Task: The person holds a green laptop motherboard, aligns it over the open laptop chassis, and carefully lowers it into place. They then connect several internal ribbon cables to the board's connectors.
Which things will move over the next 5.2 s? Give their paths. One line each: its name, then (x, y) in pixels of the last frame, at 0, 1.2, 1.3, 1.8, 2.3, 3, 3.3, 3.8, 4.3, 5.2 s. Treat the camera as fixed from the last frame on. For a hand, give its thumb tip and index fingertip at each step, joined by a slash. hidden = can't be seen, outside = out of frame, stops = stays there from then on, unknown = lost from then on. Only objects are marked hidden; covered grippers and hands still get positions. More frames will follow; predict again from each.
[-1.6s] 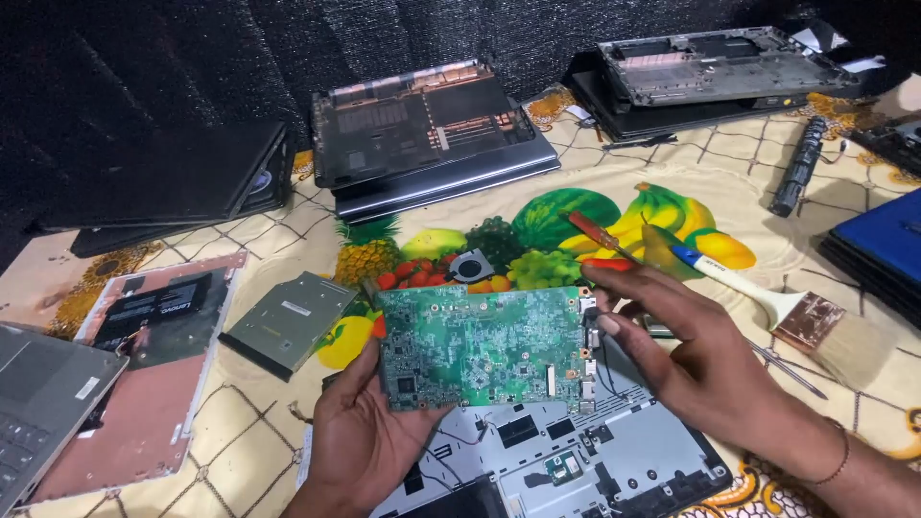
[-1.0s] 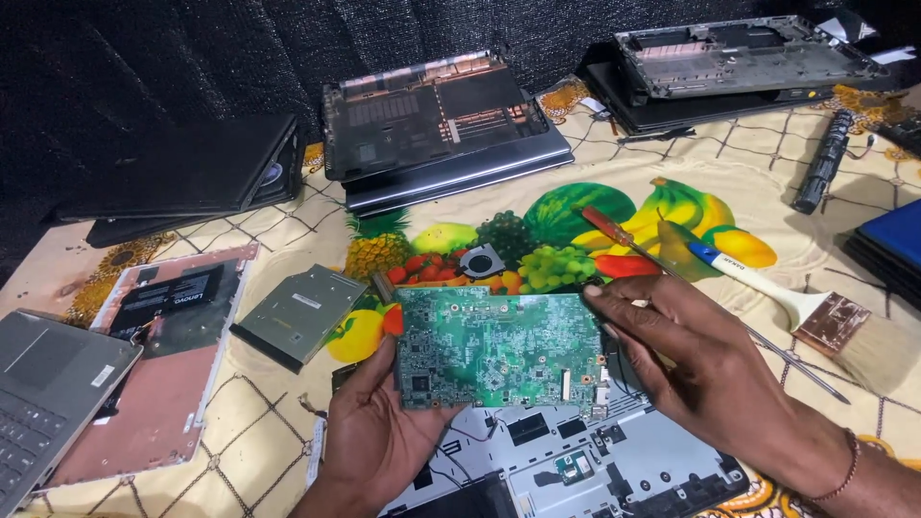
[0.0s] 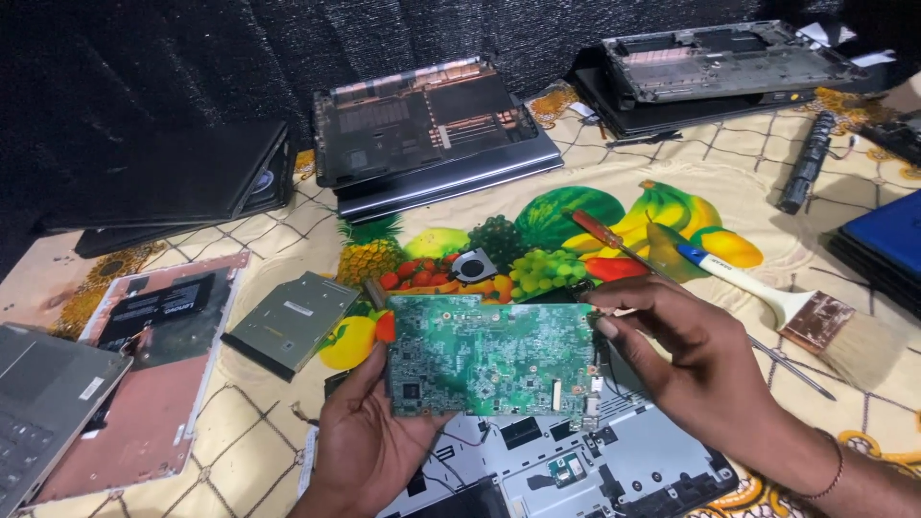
green laptop motherboard: (492, 357) (494, 369) (494, 369) (482, 349) (468, 350) (468, 355) (470, 353) (477, 356) (477, 347) (491, 347)
left hand: (383, 302)/(417, 267) (381, 335)/(405, 302) (379, 336)/(403, 304) (368, 344)/(389, 313) (380, 349)/(405, 321) (368, 354)/(395, 322) (365, 349)/(396, 317) (369, 351)/(400, 319) (360, 352)/(385, 319) (392, 362)/(411, 319)
right hand: (594, 343)/(578, 309) (613, 327)/(607, 312) (612, 327)/(608, 312) (744, 464)/(739, 453) (673, 458)/(675, 451) (589, 356)/(597, 366) (587, 358)/(598, 371) (580, 356)/(595, 376) (562, 386)/(593, 378) (568, 380)/(612, 376)

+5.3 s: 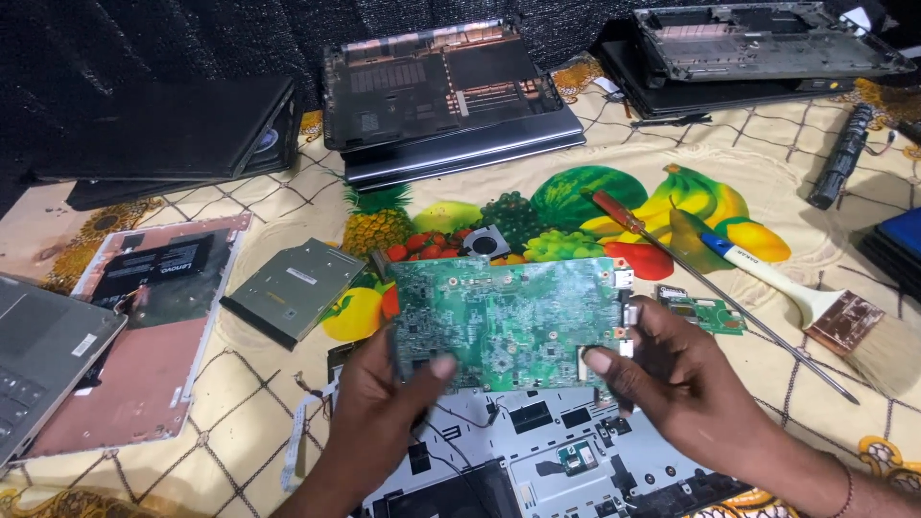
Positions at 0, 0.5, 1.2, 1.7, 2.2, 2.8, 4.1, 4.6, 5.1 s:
green laptop motherboard: (509, 325) (526, 328) (536, 322) (564, 302) (565, 308) (563, 312) (540, 304) (552, 309) (556, 307)
left hand: (447, 356)/(448, 331) (470, 364)/(464, 342) (485, 390)/(476, 331) (491, 403)/(462, 379) (479, 389)/(447, 412) (483, 384)/(443, 407) (446, 363)/(445, 337) (449, 377)/(453, 331) (454, 383)/(458, 348)
right hand: (594, 359)/(636, 367) (602, 357)/(621, 342) (600, 355)/(636, 341) (647, 304)/(681, 327) (643, 317)/(676, 299) (636, 333)/(671, 293) (619, 323)/(646, 317) (632, 312)/(648, 296) (638, 312)/(655, 285)

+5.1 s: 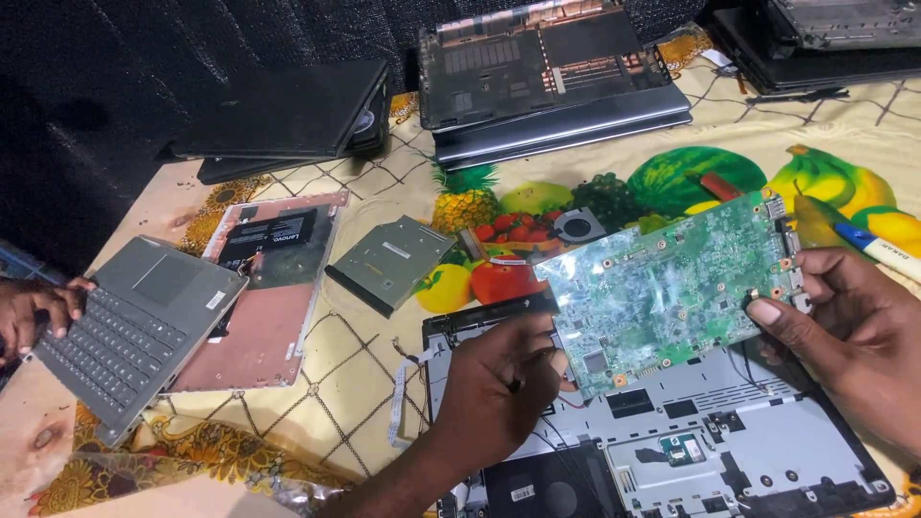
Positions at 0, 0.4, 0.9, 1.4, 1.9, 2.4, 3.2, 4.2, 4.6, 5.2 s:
left hand: (561, 360)/(561, 328) (564, 362)/(563, 338) (564, 362)/(563, 340) (567, 364)/(562, 336) (584, 380)/(567, 316) (585, 389)/(561, 313) (601, 394)/(543, 312) (570, 362)/(539, 305) (588, 376)/(544, 312) (584, 380)/(547, 321)
right hand: (762, 305)/(784, 276) (758, 305)/(772, 278) (762, 310)/(783, 284) (764, 306)/(786, 289) (773, 297)/(791, 296) (778, 295)/(841, 380) (762, 316)/(815, 402) (754, 318)/(775, 329) (756, 314)/(775, 349) (752, 325)/(810, 384)

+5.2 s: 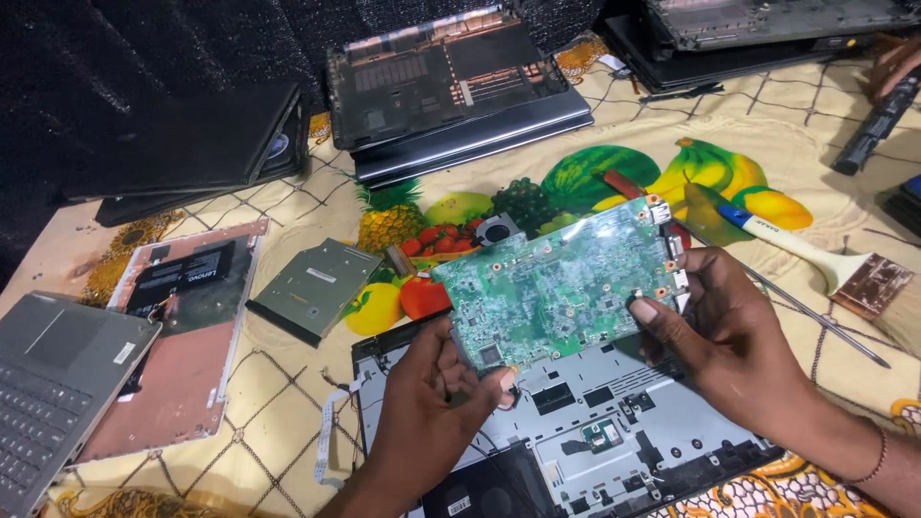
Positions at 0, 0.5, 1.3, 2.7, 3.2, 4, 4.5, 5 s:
green laptop motherboard: (558, 291) (559, 296) (557, 279) (572, 251) (583, 354) (550, 366) (564, 345) (518, 266)
left hand: (506, 383)/(468, 329) (526, 390)/(495, 333) (490, 359)/(456, 382) (475, 376)/(453, 310) (457, 369)/(493, 338) (423, 360)/(417, 292) (442, 381)/(478, 326) (434, 345)/(426, 295)
right hand: (644, 310)/(695, 358) (591, 357)/(668, 269) (631, 307)/(662, 269) (679, 265)/(691, 260) (686, 325)/(651, 290) (674, 353)/(653, 332) (673, 304)/(684, 297) (685, 244)/(700, 201)

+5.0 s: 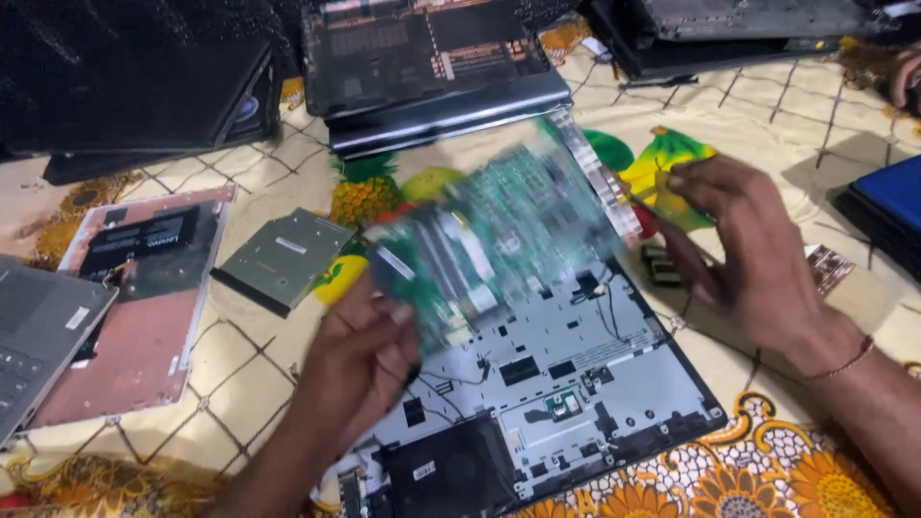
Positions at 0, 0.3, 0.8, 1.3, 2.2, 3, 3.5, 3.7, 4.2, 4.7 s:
green laptop motherboard: (497, 242) (419, 200) (380, 193) (394, 207) (401, 212) (434, 216) (509, 283) (527, 278) (605, 190) (614, 181)
left hand: (411, 317)/(404, 267) (361, 279)/(317, 292) (326, 266)/(301, 255) (336, 277)/(298, 279) (342, 278)/(338, 245) (375, 283)/(368, 239) (436, 336)/(451, 289) (442, 357)/(448, 301) (457, 388)/(454, 396) (434, 406)/(432, 406)
right hand: (657, 228)/(674, 186) (677, 221)/(680, 180) (625, 274)/(624, 274) (646, 294)/(638, 303) (736, 217)/(716, 201) (726, 248)/(725, 252) (604, 281)/(606, 294) (610, 276)/(616, 270) (688, 202)/(708, 211) (699, 189)/(708, 201)

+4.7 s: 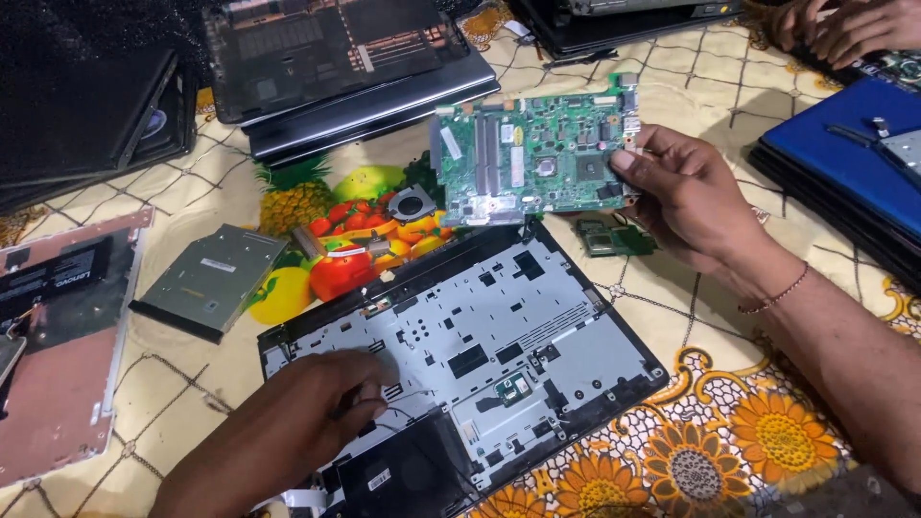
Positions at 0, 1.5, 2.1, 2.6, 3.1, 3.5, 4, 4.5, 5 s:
green laptop motherboard: (535, 158) (540, 211) (503, 275) (497, 278) (492, 290) (491, 296) (497, 307) stops
left hand: (382, 412)/(381, 412) (293, 442)/(333, 368) (338, 486)/(349, 489) (339, 374)/(366, 373) (403, 355)/(402, 314) (386, 339)/(398, 305) (387, 338)/(400, 301) (402, 338)/(403, 296) (412, 347)/(415, 301)
right hand: (616, 157)/(625, 168) (604, 177)/(591, 173) (562, 232)/(563, 225) (556, 240)/(567, 230) (554, 256)/(548, 234) (564, 264)/(556, 240) (579, 272)/(596, 287) (574, 276)/(558, 249) (581, 278)/(565, 264)

